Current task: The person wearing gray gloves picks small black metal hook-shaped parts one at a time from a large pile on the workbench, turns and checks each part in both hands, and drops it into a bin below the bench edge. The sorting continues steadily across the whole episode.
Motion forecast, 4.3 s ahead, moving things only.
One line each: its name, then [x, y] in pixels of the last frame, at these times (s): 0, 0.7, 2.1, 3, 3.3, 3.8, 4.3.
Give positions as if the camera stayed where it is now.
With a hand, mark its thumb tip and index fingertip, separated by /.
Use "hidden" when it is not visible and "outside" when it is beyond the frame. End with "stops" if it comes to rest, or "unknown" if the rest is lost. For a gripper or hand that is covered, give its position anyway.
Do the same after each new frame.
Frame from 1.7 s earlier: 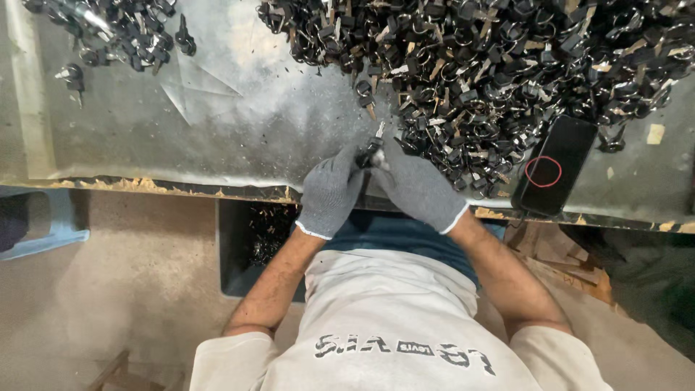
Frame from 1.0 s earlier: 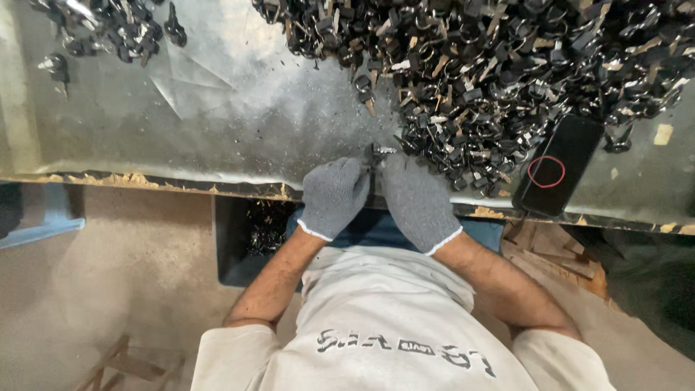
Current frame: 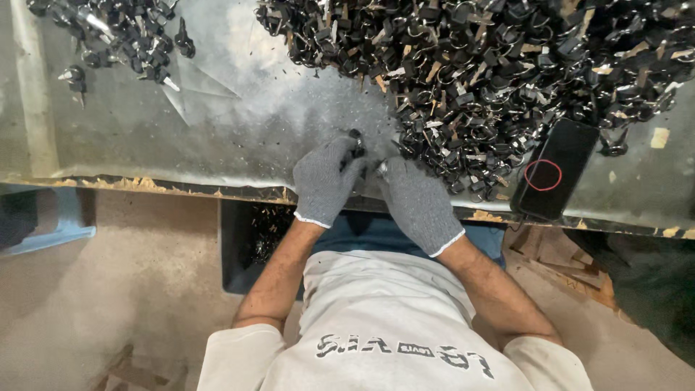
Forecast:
black-headed keys on a ring: [355, 144] [368, 149] [363, 158] [374, 157] [372, 154] stops
left hand: [366, 160]/[357, 144] [355, 163]/[356, 154] [360, 183]/[350, 184] [361, 171]/[356, 160] [356, 172]/[357, 161] [359, 175]/[357, 162] [360, 174]/[355, 149]
right hand: [381, 184]/[395, 171] [375, 163]/[384, 157] [374, 182]/[383, 160] [375, 185]/[385, 159] [378, 171]/[386, 169] [381, 178]/[391, 159] [378, 177]/[385, 158]

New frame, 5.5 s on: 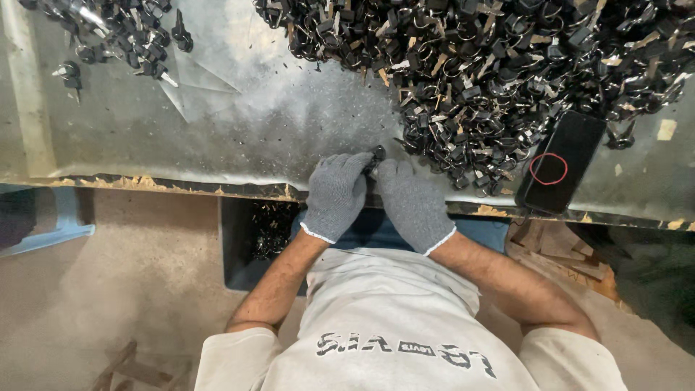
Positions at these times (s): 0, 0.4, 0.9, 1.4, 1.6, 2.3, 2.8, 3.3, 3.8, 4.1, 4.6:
black-headed keys on a ring: [375, 159] [368, 151] [370, 152] [173, 58] stops
black-headed keys on a ring: hidden hidden hidden [365, 90] [385, 171] [379, 147] [379, 146] [375, 141] [375, 155] [371, 155] [365, 161]
small metal trimming tool: hidden [384, 169] [379, 161] [387, 167] hidden hidden hidden hidden [386, 166] [382, 172] [374, 186]
left hand: [359, 175]/[368, 154] [363, 170]/[360, 149] [354, 163]/[352, 147] [368, 105]/[364, 94] [389, 173]/[384, 165] [362, 166]/[365, 153] [362, 164]/[364, 154] [361, 169]/[370, 150] [363, 168]/[359, 163] [358, 171]/[364, 147] [350, 157]/[347, 123]
right hand: [382, 178]/[392, 176] [383, 176]/[391, 156] [386, 176]/[390, 150] [387, 181]/[397, 156] [385, 213]/[393, 198] [383, 168]/[391, 167] [386, 167]/[391, 156] [380, 172]/[388, 164] [385, 179]/[397, 165] [380, 182]/[393, 177] [376, 192]/[381, 156]

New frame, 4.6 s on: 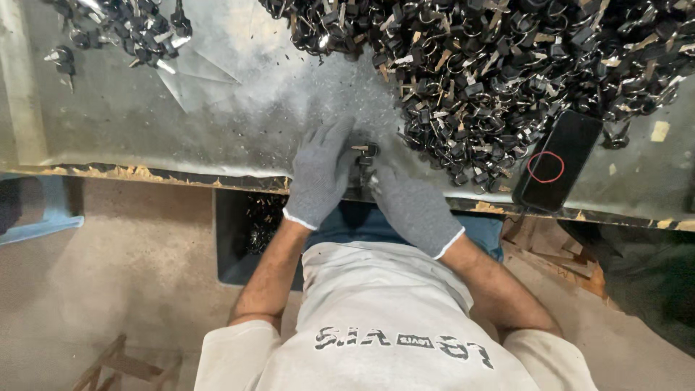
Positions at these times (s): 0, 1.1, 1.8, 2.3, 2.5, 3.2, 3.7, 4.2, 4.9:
black-headed keys on a ring: [366, 155] [373, 150] [368, 152] [375, 155] [379, 155] [174, 43] stops
small metal trimming tool: [374, 180] hidden [378, 157] [377, 170] [381, 171] [397, 175] [384, 160] hidden hidden
left hand: [350, 151]/[348, 116] [360, 163]/[364, 149] [361, 166]/[363, 146] [368, 178]/[363, 176] [370, 172]/[361, 175] [393, 154]/[391, 145] [368, 163]/[368, 149] [366, 164]/[369, 152] [367, 170]/[363, 166]
right hand: [375, 187]/[382, 151] [385, 163]/[392, 154] [381, 167]/[391, 145] [378, 184]/[390, 171] [392, 170]/[401, 160] [395, 186]/[407, 164] [380, 176]/[395, 159] [387, 166]/[399, 164] [384, 175]/[397, 169]

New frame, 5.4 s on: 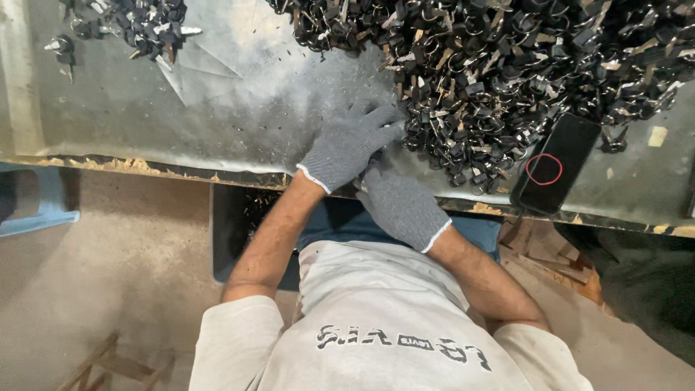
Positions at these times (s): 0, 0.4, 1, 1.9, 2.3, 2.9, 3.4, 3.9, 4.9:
black-headed keys on a ring: [377, 155] [376, 140] [375, 136] [372, 140] [373, 137] [369, 137] [372, 136] [373, 144] [371, 147]
small metal trimming tool: [359, 185] [384, 161] [383, 156] [381, 149] [379, 147] [375, 144] [370, 155] [383, 162] [376, 157]
left hand: [378, 142]/[397, 128] [363, 153]/[362, 139] [358, 162]/[362, 143] [362, 153]/[356, 144] [359, 161]/[362, 145] [360, 154]/[358, 134] [357, 159]/[365, 140] [356, 158]/[353, 149] [357, 162]/[361, 149]
right hand: [365, 197]/[379, 179] [381, 173]/[393, 146] [387, 158]/[390, 155] [383, 162]/[391, 130] [382, 159]/[389, 157] [378, 157]/[387, 146] [372, 167]/[381, 151] [384, 172]/[396, 160] [382, 165]/[387, 149]

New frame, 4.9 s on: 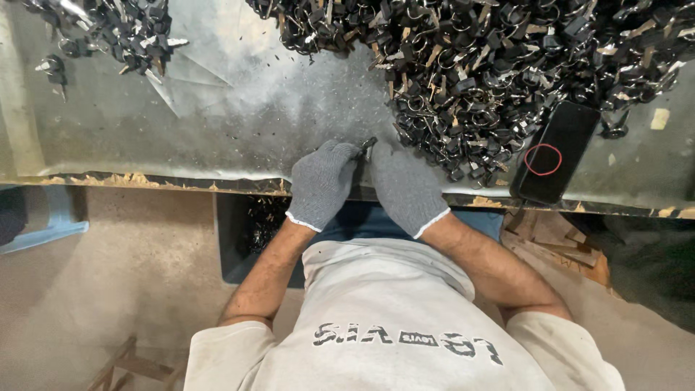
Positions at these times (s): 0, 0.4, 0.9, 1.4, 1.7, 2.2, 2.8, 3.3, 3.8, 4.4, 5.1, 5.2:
black-headed keys on a ring: [366, 147] [363, 137] [364, 135] [309, 116] [130, 83] [122, 93] stops
black-headed keys on a ring: hidden hidden hidden hidden [385, 71] [366, 142] [365, 140] [363, 135] [364, 135] [365, 135] [369, 152] [366, 148]
left hand: [353, 162]/[355, 150] [349, 160]/[349, 146] [350, 159]/[336, 132] [313, 128]/[306, 111] [389, 80]/[380, 55] [358, 156]/[339, 115] [356, 153]/[355, 139] [358, 157]/[359, 150] [358, 164]/[365, 144] [355, 164]/[363, 144] [357, 159]/[354, 150] [354, 164]/[357, 137]
right hand: [378, 163]/[382, 147] [369, 165]/[379, 129] [384, 168]/[390, 151] [369, 163]/[380, 144] [371, 168]/[382, 134] [377, 169]/[391, 152] [381, 160]/[384, 152] [378, 158]/[383, 142] [374, 169]/[382, 136] [374, 164]/[382, 146] [381, 170]/[395, 162] [380, 173]/[389, 163]

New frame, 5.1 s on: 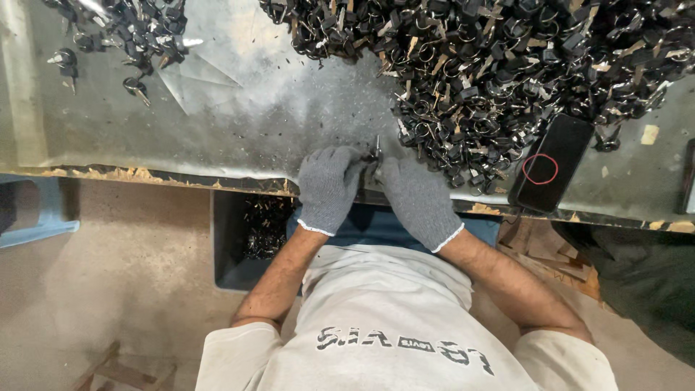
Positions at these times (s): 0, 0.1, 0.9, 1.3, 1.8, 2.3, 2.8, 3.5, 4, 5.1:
black-headed keys on a ring: [374, 155] [370, 152] [372, 140] [370, 139] [373, 139] [374, 141] [380, 148] [337, 137] [148, 80] [148, 80]
black-headed keys on a ring: hidden hidden hidden hidden hidden hidden hidden hidden [413, 138] [374, 145]
small metal trimming tool: [378, 173] hidden hidden hidden [388, 152] [387, 159] [386, 165] [380, 158] hidden hidden
left hand: [361, 162]/[359, 154] [358, 167]/[362, 141] [376, 144]/[375, 130] [360, 159]/[363, 149] [362, 164]/[361, 151] [355, 166]/[366, 143] [364, 168]/[359, 163] [345, 144]/[337, 150] [404, 147]/[408, 137] [363, 162]/[364, 151]
right hand: [383, 175]/[397, 167] [383, 178]/[391, 169] [372, 190]/[378, 174] [384, 170]/[392, 136] [380, 166]/[389, 133] [385, 168]/[390, 145] [384, 178]/[395, 166] [380, 171]/[390, 152] [387, 184]/[395, 167] [377, 163]/[388, 156]

